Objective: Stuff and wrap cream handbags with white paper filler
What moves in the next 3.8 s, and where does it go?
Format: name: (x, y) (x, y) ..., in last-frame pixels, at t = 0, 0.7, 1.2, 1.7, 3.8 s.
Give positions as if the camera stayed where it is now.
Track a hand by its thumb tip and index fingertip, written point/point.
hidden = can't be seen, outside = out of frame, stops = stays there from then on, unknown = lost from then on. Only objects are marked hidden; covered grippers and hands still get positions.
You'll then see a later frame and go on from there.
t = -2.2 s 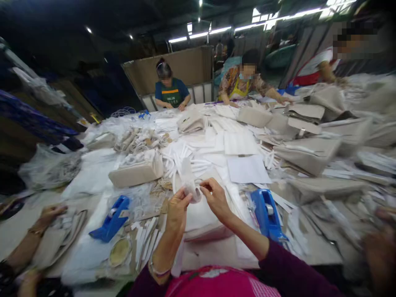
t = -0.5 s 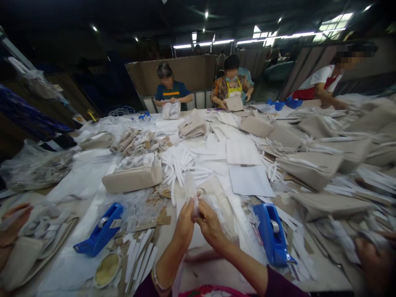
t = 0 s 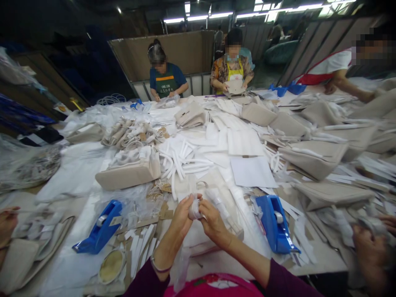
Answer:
bag strap in white wrapping: (195, 209) (194, 206) (193, 208) (192, 206) (189, 223)
left hand: (195, 196)/(201, 196) (194, 192)/(198, 196) (195, 192)/(197, 197) (194, 192)/(197, 197) (187, 218)/(189, 218)
right hand: (198, 216)/(198, 219) (194, 215)/(194, 213) (193, 216)/(194, 215) (189, 209)/(191, 211) (195, 217)/(194, 215)

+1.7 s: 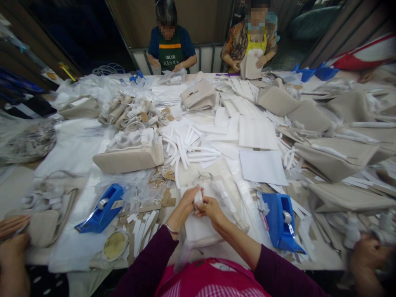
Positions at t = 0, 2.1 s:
bag strap in white wrapping: (199, 200) (194, 217)
left hand: (202, 185)/(204, 191) (194, 212)/(194, 211)
right hand: (196, 204)/(198, 205) (202, 212)/(201, 209)

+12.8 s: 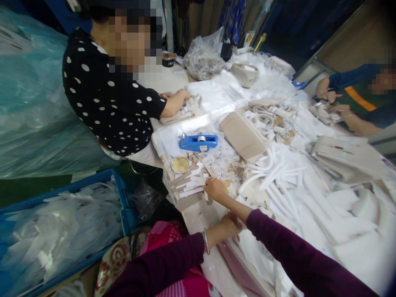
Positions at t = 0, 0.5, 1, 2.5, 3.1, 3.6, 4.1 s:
bag strap in white wrapping: hidden hidden (244, 224) (251, 219) (253, 221) (247, 222) (249, 222)
narrow paper strip: (194, 191) (192, 190) (244, 183) hidden hidden hidden hidden
right hand: (208, 187)/(208, 186) (195, 191)/(199, 188) (243, 191)/(238, 195) (249, 224)/(255, 229) (261, 235)/(257, 230) (256, 219)/(254, 220) (251, 218)/(250, 211)

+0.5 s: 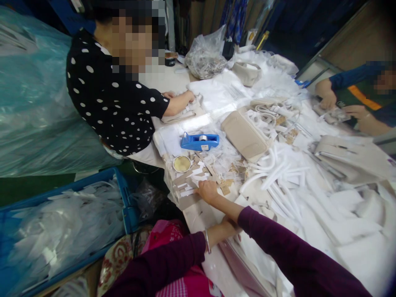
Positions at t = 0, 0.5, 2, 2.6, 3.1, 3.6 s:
bag strap in white wrapping: hidden (245, 223) (253, 219) (255, 221) (249, 222) (250, 222)
narrow paper strip: (193, 189) (246, 183) hidden hidden hidden hidden
right hand: (196, 191)/(200, 187) (245, 191)/(240, 195) (250, 224)/(256, 229) (263, 235)/(259, 230) (257, 219)/(256, 220) (253, 218)/(252, 211)

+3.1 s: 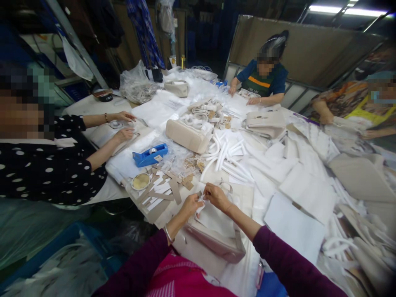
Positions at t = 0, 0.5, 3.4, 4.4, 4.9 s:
bag strap in white wrapping: (202, 202) (203, 201) (213, 201) (206, 198) (209, 197)

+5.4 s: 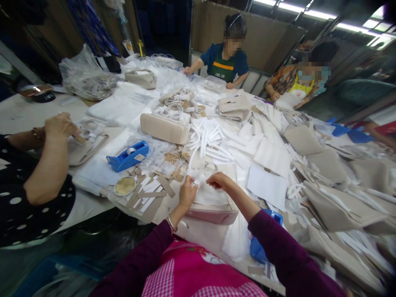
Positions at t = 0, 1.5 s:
right hand: (207, 183)/(209, 184) (203, 189)/(204, 188)

